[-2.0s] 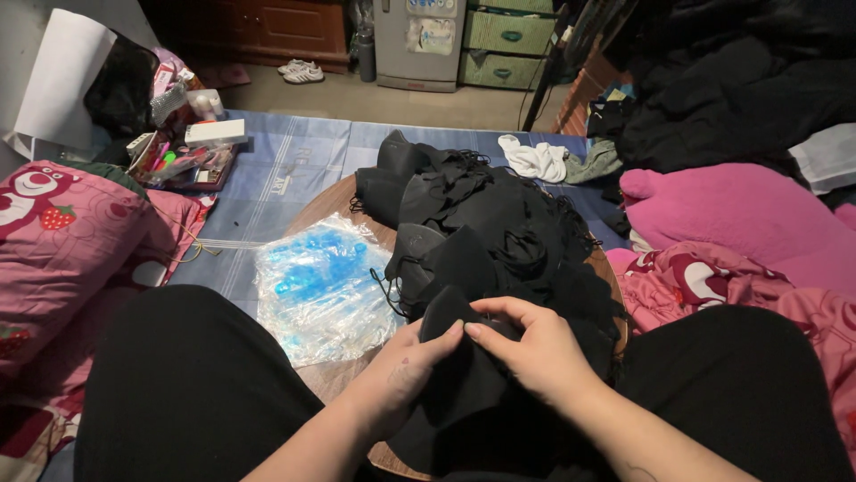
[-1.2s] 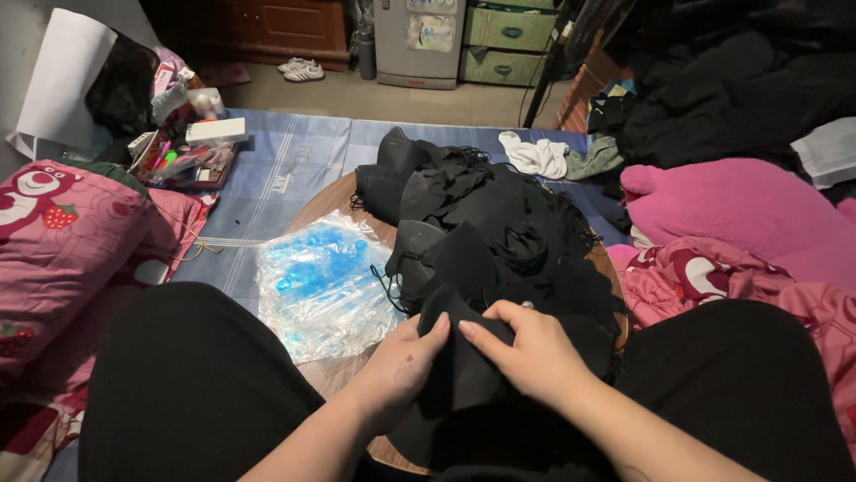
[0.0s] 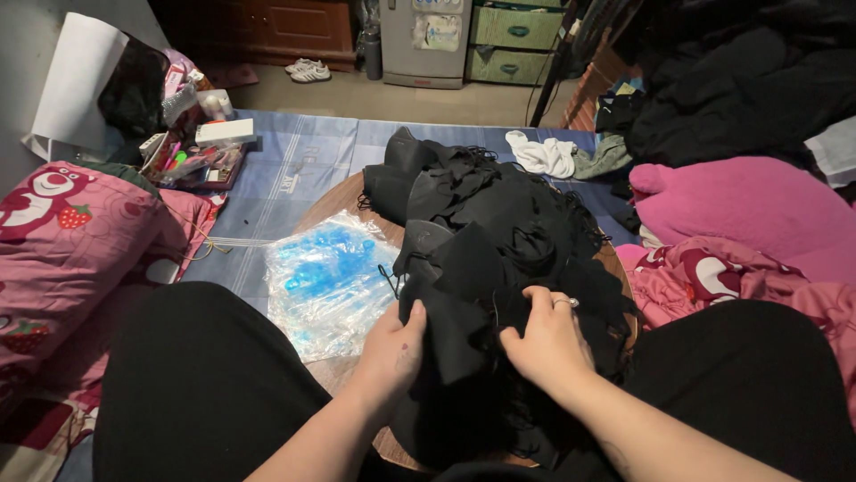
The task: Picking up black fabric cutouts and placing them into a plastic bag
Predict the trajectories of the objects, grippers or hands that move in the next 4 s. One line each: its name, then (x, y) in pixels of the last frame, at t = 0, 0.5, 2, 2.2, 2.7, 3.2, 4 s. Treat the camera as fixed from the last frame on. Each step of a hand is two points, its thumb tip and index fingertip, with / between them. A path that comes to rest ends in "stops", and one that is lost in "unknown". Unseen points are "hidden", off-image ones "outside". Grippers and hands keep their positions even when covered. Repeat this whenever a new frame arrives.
stack of black fabric cutouts: (445, 332) (449, 336) (452, 341) (451, 340) (453, 338) (453, 341) (461, 342)
black fabric cutout: hidden hidden (527, 331) (525, 327) (540, 312) (497, 284) (472, 338)
left hand: (418, 309)/(424, 304) (425, 312)/(434, 309) (428, 317)/(433, 311) (428, 317)/(434, 311) (430, 314)/(436, 310) (435, 315)/(450, 316) (468, 310)/(485, 328)
right hand: (507, 331)/(531, 292) (499, 336)/(508, 292) (511, 329)/(526, 301) (509, 331)/(514, 307) (537, 293)/(553, 268) (527, 251)/(516, 233) (471, 292)/(477, 288)

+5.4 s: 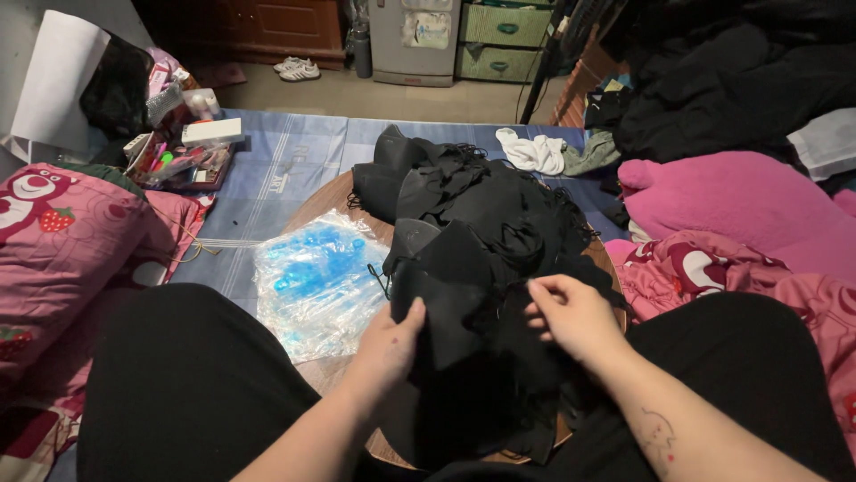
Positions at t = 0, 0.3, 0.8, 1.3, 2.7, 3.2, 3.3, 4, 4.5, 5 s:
stack of black fabric cutouts: (437, 324) (432, 321) (432, 323) (434, 323) (442, 331) (446, 344) (449, 344) (457, 347) (460, 348) (436, 321)
black fabric cutout: hidden (530, 314) (526, 314) (530, 314) (516, 280) (463, 335) (464, 335) (464, 344) hidden hidden
left hand: (419, 307)/(424, 304) (413, 307)/(421, 303) (413, 310)/(422, 305) (413, 313)/(423, 310) (427, 314)/(443, 320) (422, 288)/(474, 328) (415, 287)/(472, 324) (457, 342)/(469, 333) (453, 327)/(464, 339) (409, 311)/(410, 310)
right hand: (533, 292)/(527, 295) (516, 321)/(541, 293) (508, 330)/(549, 307) (506, 307)/(546, 326) (528, 250)/(536, 231) (460, 307)/(466, 304) (460, 307)/(467, 304) (462, 314)/(469, 305) (466, 316)/(467, 300) (514, 297)/(508, 302)

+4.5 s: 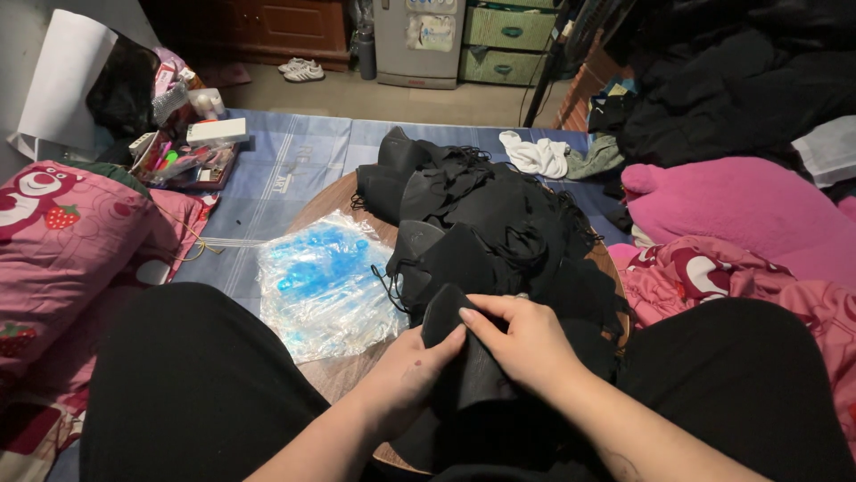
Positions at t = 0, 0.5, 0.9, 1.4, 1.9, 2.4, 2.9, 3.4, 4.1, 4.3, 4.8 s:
stack of black fabric cutouts: (464, 352) (440, 325) (438, 328) (440, 330) (440, 331) (440, 331) (447, 362) (447, 353) (458, 346) stops
black fabric cutout: hidden hidden (528, 330) (527, 334) (580, 252) (579, 253) (449, 308) (464, 339) (462, 342) (463, 343) hidden
left hand: (458, 331)/(469, 344) (414, 314)/(415, 313) (415, 320)/(420, 319) (417, 321)/(425, 322) (418, 321)/(426, 322) (421, 321)/(429, 319) (444, 348)/(463, 347) (413, 285)/(473, 320) (452, 318)/(469, 327) (452, 319)/(469, 328) (447, 323)/(462, 332)
right hand: (471, 320)/(472, 304) (519, 302)/(513, 306) (513, 346)/(543, 314) (502, 340)/(533, 330) (585, 273)/(598, 265) (592, 268)/(594, 260) (482, 300)/(469, 298) (487, 318)/(473, 302) (483, 321)/(473, 303) (483, 321)/(472, 305) (476, 332)/(476, 323)

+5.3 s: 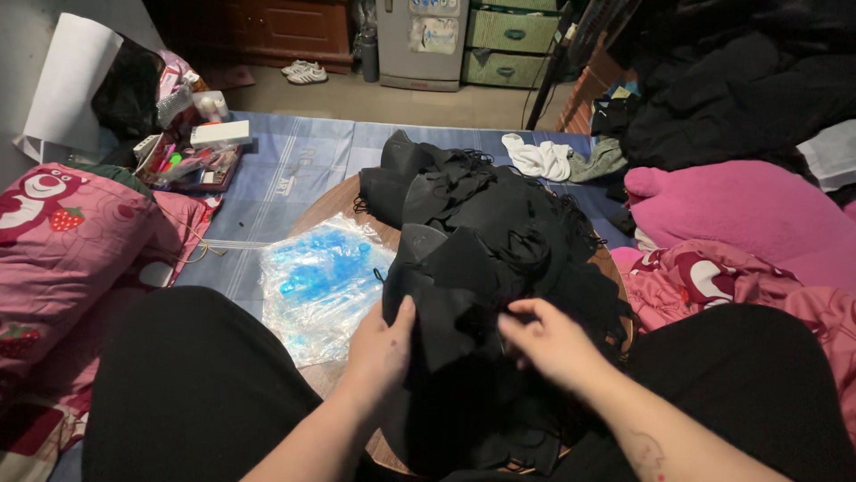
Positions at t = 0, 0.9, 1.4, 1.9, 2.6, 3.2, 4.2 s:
stack of black fabric cutouts: (436, 321) (437, 326) (448, 344) (452, 349) (461, 364) (470, 362) (456, 328)
black fabric cutout: hidden (531, 334) (497, 281) (501, 359) (481, 356) (477, 359) hidden
left hand: (410, 305)/(410, 301) (414, 309)/(418, 305) (440, 324)/(448, 328) (466, 334)/(477, 340) (430, 295)/(480, 339) (471, 336)/(482, 343) (433, 311)/(431, 310)
right hand: (509, 325)/(510, 315) (510, 314)/(536, 321) (541, 277)/(543, 243) (500, 310)/(479, 303) (479, 316)/(489, 311) (482, 311)/(490, 314) (515, 304)/(505, 321)

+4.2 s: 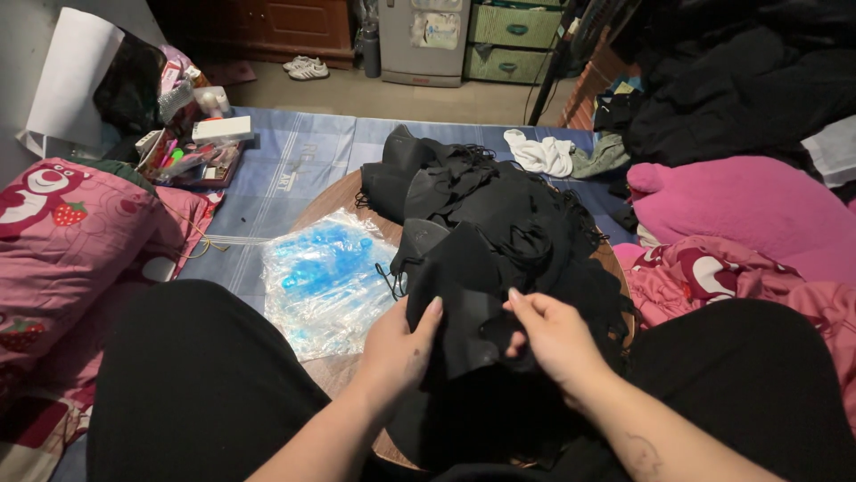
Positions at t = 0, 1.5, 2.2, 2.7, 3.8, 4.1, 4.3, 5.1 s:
stack of black fabric cutouts: (456, 325) (415, 304) (415, 303) (415, 307) (371, 281) (402, 296) (418, 306) (445, 366)
black fabric cutout: hidden hidden hidden hidden (494, 350) (530, 291) (563, 289) (485, 336)
left hand: (433, 308)/(431, 307) (394, 289)/(399, 299) (393, 290)/(400, 300) (393, 292)/(400, 300) (345, 267)/(363, 273) (381, 276)/(399, 289) (396, 284)/(414, 297) (453, 327)/(466, 336)
right hand: (515, 301)/(505, 318) (513, 381)/(491, 331) (494, 399)/(499, 361) (481, 422)/(491, 374) (512, 319)/(506, 310) (564, 282)/(571, 272) (594, 282)/(605, 278) (523, 347)/(523, 341)

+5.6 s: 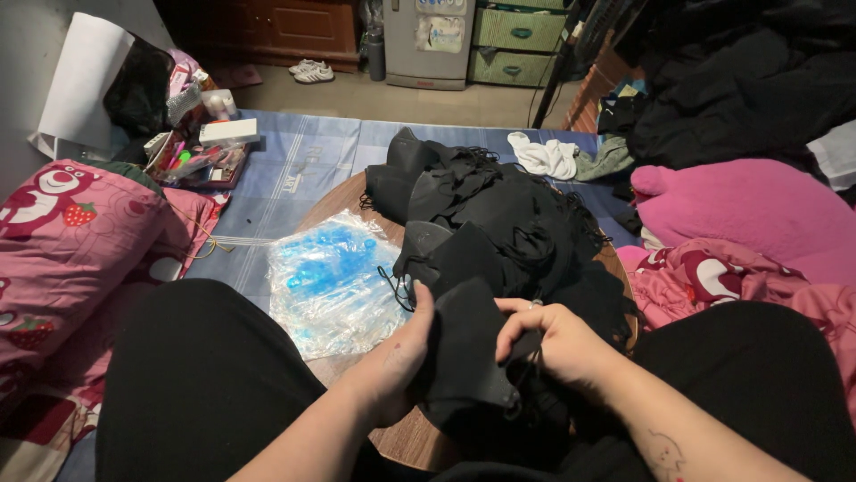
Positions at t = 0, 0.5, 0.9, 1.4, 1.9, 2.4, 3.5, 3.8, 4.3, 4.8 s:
stack of black fabric cutouts: (452, 364) (467, 355) (467, 356) (475, 338) (480, 352) (479, 361) (435, 307) (437, 308) (389, 280) (455, 319)
black fabric cutout: hidden hidden hidden hidden hidden hidden (452, 411) (456, 408) (491, 334) (539, 314)
left hand: (421, 282)/(464, 322) (460, 322)/(476, 333) (458, 317)/(467, 338) (479, 344)/(488, 371) (471, 367)/(470, 365) (481, 352)/(475, 375) (409, 289)/(414, 292) (411, 290)/(418, 297) (372, 255)/(378, 272) (426, 294)/(448, 315)
right hand: (514, 361)/(507, 361) (519, 361)/(496, 346) (486, 330)/(471, 314) (496, 320)/(487, 300) (474, 311)/(468, 297) (470, 316)/(465, 300) (445, 404)/(416, 385) (455, 397)/(429, 390) (520, 296)/(525, 284) (537, 281)/(527, 254)

